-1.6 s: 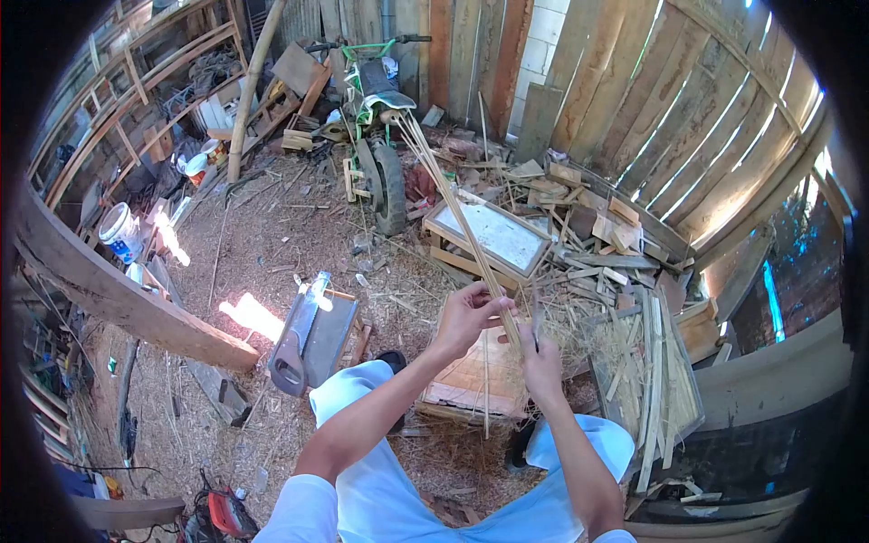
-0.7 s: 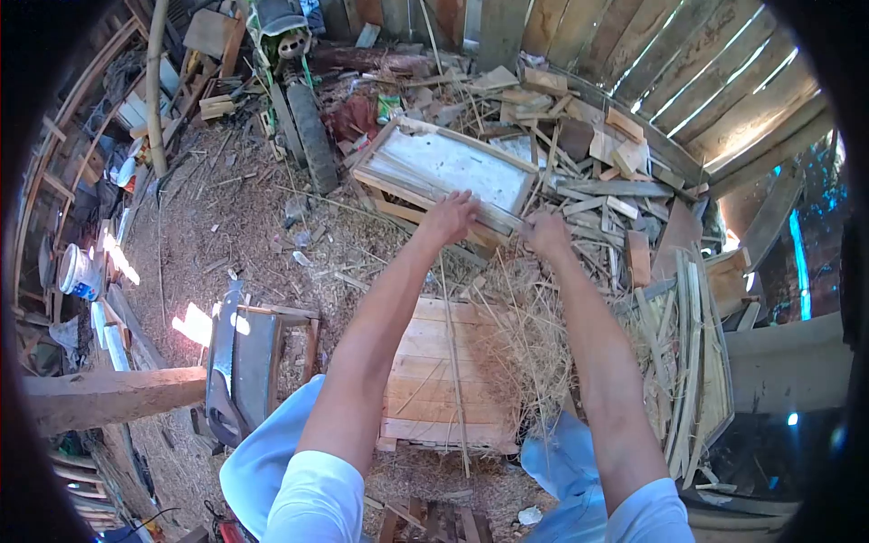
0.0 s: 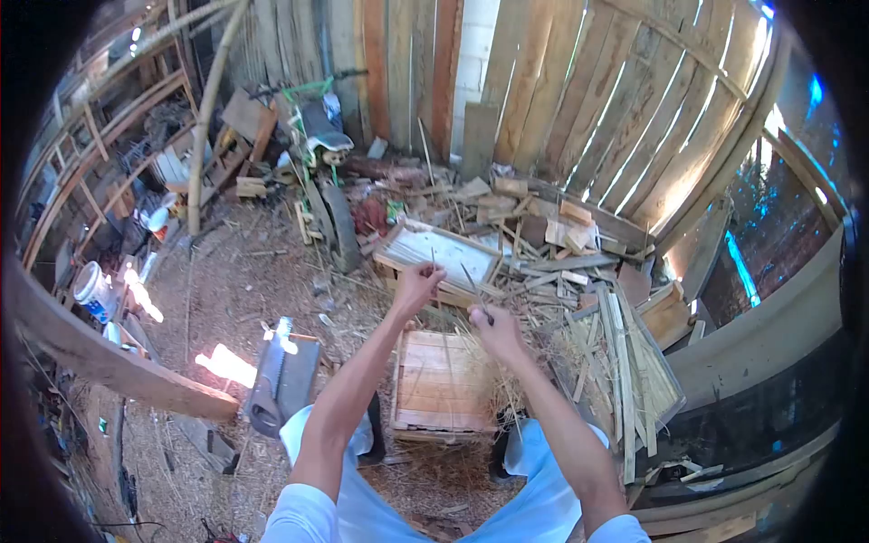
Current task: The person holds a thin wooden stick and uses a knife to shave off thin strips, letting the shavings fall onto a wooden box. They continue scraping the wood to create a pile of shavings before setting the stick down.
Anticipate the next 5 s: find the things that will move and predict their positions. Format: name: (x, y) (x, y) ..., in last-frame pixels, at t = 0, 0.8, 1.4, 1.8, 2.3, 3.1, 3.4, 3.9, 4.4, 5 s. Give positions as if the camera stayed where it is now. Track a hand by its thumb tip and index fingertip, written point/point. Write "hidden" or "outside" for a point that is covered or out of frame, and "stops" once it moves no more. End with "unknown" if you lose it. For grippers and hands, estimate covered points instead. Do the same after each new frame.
thin wooden stick: (443, 323) (557, 429) (507, 262) (494, 269) (479, 305) (517, 329) (524, 330) (507, 351) (526, 338) (521, 337)
knife with dark handle: (482, 304) (560, 413) (593, 422) (544, 373) (520, 339) (492, 353) (497, 349) (563, 324) (487, 354) (491, 358)
left hand: (445, 269)/(443, 273) (478, 147)/(479, 102) (534, 386)/(545, 341) (479, 342)/(488, 319) (470, 337)/(478, 327) (487, 358)/(491, 367) (493, 359)/(493, 370) (477, 372)/(476, 382) (483, 367)/(481, 375) (485, 367)/(484, 380)
right hand: (476, 310)/(474, 308) (524, 427)/(518, 414) (532, 432)/(532, 414) (530, 371)/(513, 361) (521, 338)/(508, 334) (502, 362)/(490, 362) (511, 359)/(499, 364) (564, 327)/(553, 315) (498, 366)/(482, 361) (502, 370)/(497, 384)

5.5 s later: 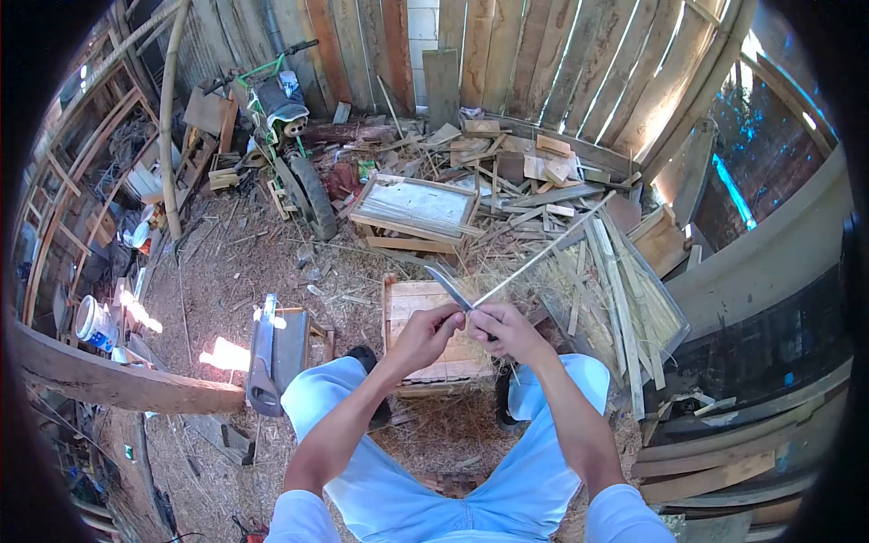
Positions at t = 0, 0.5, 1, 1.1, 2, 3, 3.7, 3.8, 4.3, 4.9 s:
thin wooden stick: (513, 277) (511, 276) (498, 281) (490, 279) (505, 270) (501, 279) (497, 276) (496, 276) (471, 272) (471, 272)
knife with dark handle: (462, 301) (484, 282) (549, 262) (547, 267) (465, 293) (459, 300) (462, 297) (461, 298) (500, 266) (470, 290)
left hand: (462, 313)/(459, 322) (458, 307)/(456, 314) (445, 313)/(440, 322) (439, 310)/(437, 316) (461, 305)/(459, 305) (457, 307)/(459, 302) (458, 307)/(457, 307) (456, 308)/(456, 307) (432, 299)/(432, 295) (442, 301)/(441, 303)
right hand: (478, 311)/(468, 317) (496, 293)/(477, 295) (551, 255)/(535, 243) (547, 265)/(529, 255) (476, 297)/(479, 315) (469, 310)/(454, 311) (476, 301)/(465, 307) (475, 300)/(465, 307) (504, 272)/(492, 267) (483, 295)/(483, 291)

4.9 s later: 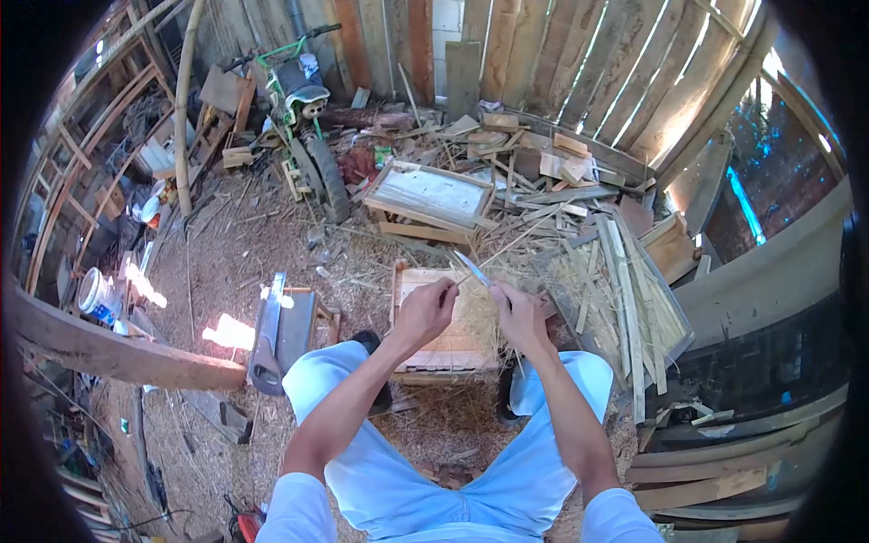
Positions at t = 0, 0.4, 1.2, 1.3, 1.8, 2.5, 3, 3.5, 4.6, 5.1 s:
thin wooden stick: (486, 262) (482, 268) (482, 287) (483, 285) (494, 267) (488, 281) (482, 278) (498, 273) (485, 266) (483, 283)
knife with dark handle: (483, 280) (463, 284) (505, 262) (509, 260) (478, 280) (514, 258) (535, 252) (548, 257) (474, 281) (509, 258)
left hand: (456, 288)/(454, 291) (457, 290)/(457, 288) (458, 302)/(457, 303) (455, 302)/(456, 303) (461, 294)/(462, 290) (447, 306)/(449, 304) (440, 299)/(440, 297) (464, 299)/(462, 299) (474, 289)/(477, 288) (472, 294)/(473, 292)
right hand: (497, 285)/(497, 281) (479, 294)/(479, 293) (509, 271)/(510, 274) (517, 271)/(516, 273) (488, 287)/(489, 286) (524, 265)/(525, 269) (539, 252)/(535, 258) (552, 244)/(533, 238) (487, 286)/(488, 275) (517, 265)/(516, 255)

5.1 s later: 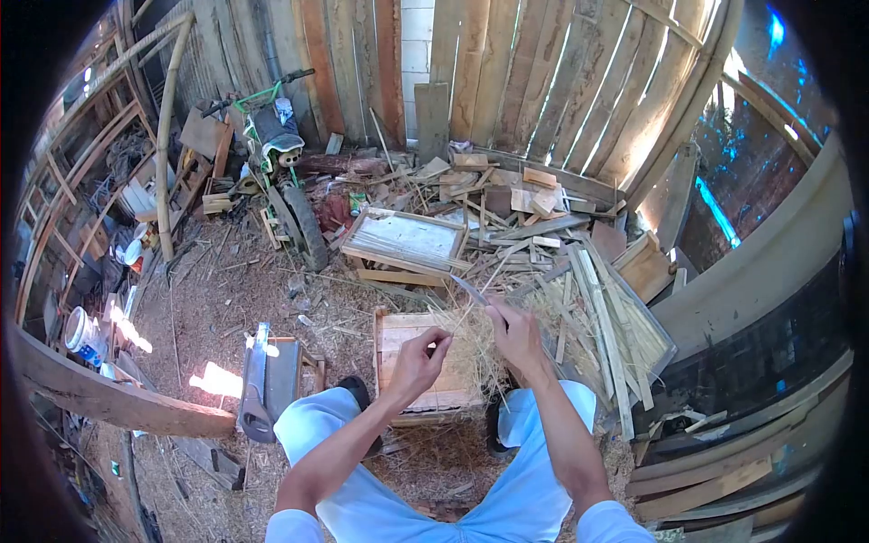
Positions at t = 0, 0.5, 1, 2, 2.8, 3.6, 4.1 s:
thin wooden stick: (459, 326) (466, 329) (468, 329) (466, 329) (466, 343) (470, 321) (467, 329)
knife with dark handle: (482, 300) (487, 298) (515, 285) (484, 303) (522, 293) (465, 323) (463, 322)
left hand: (450, 337)/(450, 335) (454, 345)/(454, 340) (459, 339)/(459, 336) (463, 333)/(465, 332) (463, 347)/(465, 349) (463, 326)/(466, 331) (459, 339)/(465, 342)
right hand: (490, 306)/(489, 296) (497, 312)/(498, 303) (524, 293)/(523, 288) (494, 311)/(492, 297) (524, 291)/(523, 286) (478, 325)/(477, 320) (486, 326)/(485, 318)

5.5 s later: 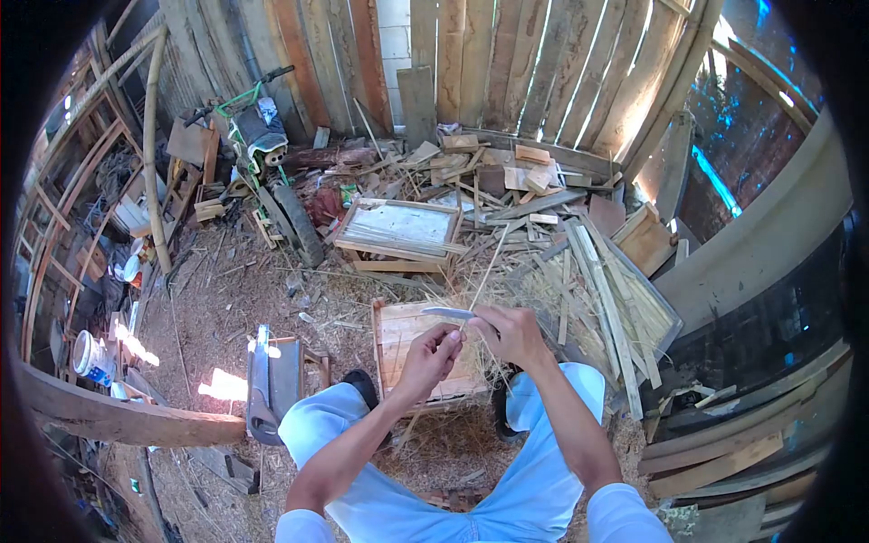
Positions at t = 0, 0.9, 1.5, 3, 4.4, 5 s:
thin wooden stick: (466, 319) (458, 327) (463, 337) (465, 333) (483, 348) (471, 333)
knife with dark handle: (464, 315) (453, 324) (508, 283) (475, 314) (535, 270) (496, 290)
left hand: (459, 330)/(464, 336) (457, 331)/(460, 331) (460, 343)/(466, 343) (458, 345)/(459, 342) (479, 357)/(483, 352) (464, 339)/(475, 339)
right hand: (476, 319)/(480, 311) (466, 327)/(470, 319) (517, 288)/(516, 285) (496, 316)/(495, 312) (537, 275)/(524, 274) (497, 301)/(484, 301)

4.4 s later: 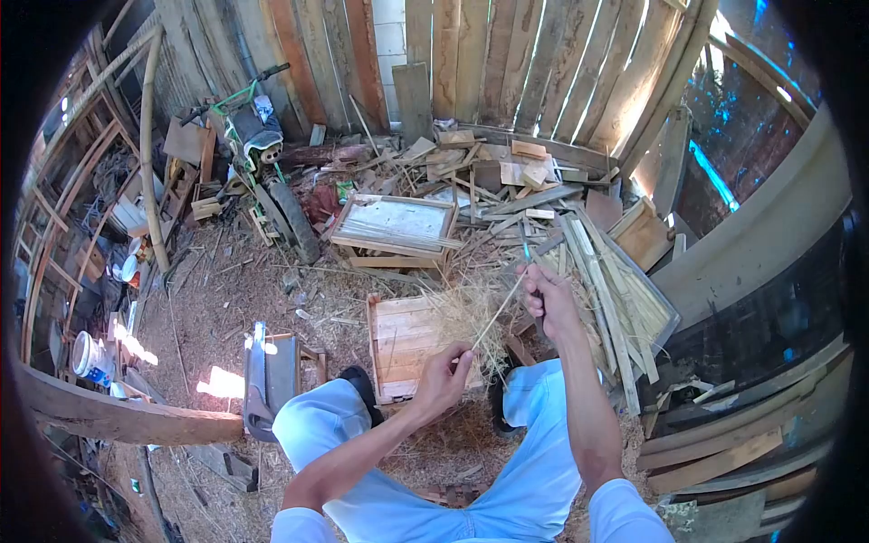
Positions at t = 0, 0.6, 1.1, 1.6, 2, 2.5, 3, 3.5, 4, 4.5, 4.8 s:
thin wooden stick: (477, 342) (465, 327) (467, 322) (476, 320) (472, 322) (474, 325) (466, 327) (454, 311) (453, 299) (460, 293) (461, 299)
knife with dark handle: (528, 263) (489, 284) (474, 294) (480, 295) (477, 303) (478, 307) (499, 298) (532, 268) (467, 293) (468, 288) (475, 281)
left hand: (473, 351)/(477, 347) (458, 333)/(469, 333) (458, 332)/(467, 333) (462, 335)/(469, 343) (456, 337)/(465, 345) (461, 337)/(469, 347) (450, 342)/(456, 351) (442, 330)/(448, 338) (438, 320)/(447, 325) (441, 317)/(451, 318) (443, 323)/(453, 321)
right hand: (530, 269)/(517, 268) (490, 294)/(477, 295) (491, 295)/(473, 291) (490, 299)/(477, 312) (489, 305)/(468, 305) (487, 303)/(476, 318) (496, 299)/(482, 300) (538, 257)/(516, 260) (472, 301)/(466, 295) (471, 294)/(459, 285) (479, 287)/(466, 279)

